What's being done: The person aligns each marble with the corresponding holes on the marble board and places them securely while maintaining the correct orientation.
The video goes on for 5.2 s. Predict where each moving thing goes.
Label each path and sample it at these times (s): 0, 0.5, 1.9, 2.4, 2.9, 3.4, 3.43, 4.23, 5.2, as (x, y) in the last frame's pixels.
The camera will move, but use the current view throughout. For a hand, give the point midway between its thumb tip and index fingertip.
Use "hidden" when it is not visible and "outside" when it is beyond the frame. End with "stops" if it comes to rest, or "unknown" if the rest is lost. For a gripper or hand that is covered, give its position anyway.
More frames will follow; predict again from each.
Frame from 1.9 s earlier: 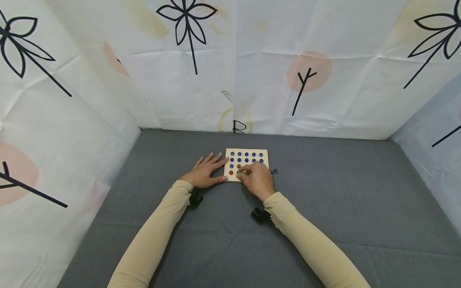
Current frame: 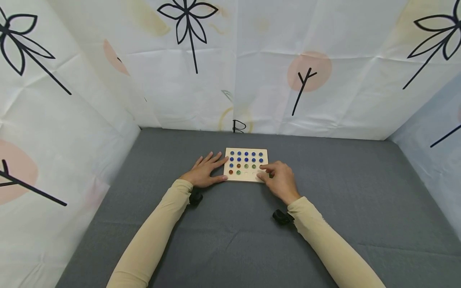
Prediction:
reddish-brown glass marble: (276, 170) (276, 170) (276, 170) (276, 170) (275, 171) (274, 169) (274, 169) (256, 171) (247, 173)
right hand: (258, 172) (270, 169) (278, 171) (275, 171) (274, 172) (274, 170) (273, 170) (254, 173) (245, 175)

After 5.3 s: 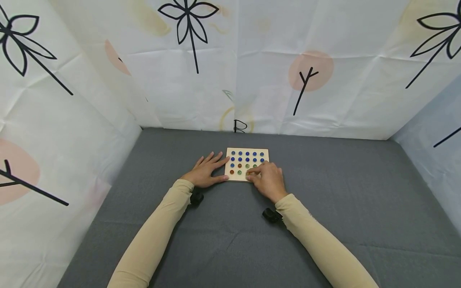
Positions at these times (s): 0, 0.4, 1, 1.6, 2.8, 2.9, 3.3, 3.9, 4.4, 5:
right hand: (245, 175) (245, 174) (245, 173) (248, 173) (272, 173) (274, 174) (275, 178) stops

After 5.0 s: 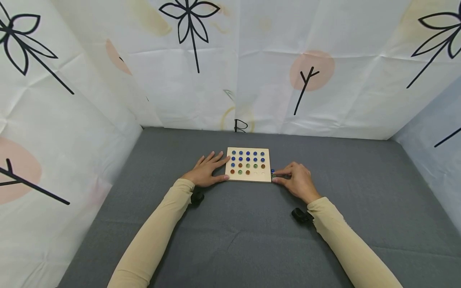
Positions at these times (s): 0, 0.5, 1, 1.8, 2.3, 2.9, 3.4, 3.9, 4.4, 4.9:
green glass marble: (274, 176) (268, 173) (261, 172) (257, 173) stops
right hand: (273, 178) (268, 175) (260, 174) (255, 175) (255, 174) (254, 174) (258, 173) (269, 171) (275, 171) (277, 172)

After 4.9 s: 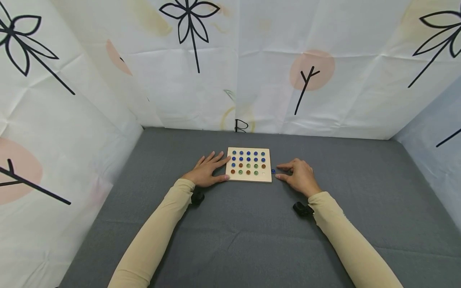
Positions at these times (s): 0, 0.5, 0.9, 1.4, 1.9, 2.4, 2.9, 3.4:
blue glass marble: (274, 172) (274, 172) (273, 171) (274, 169) (269, 170) (266, 173) (264, 173) hidden
right hand: (277, 172) (274, 172) (273, 172) (274, 171) (269, 172) (264, 175) (263, 175) unknown

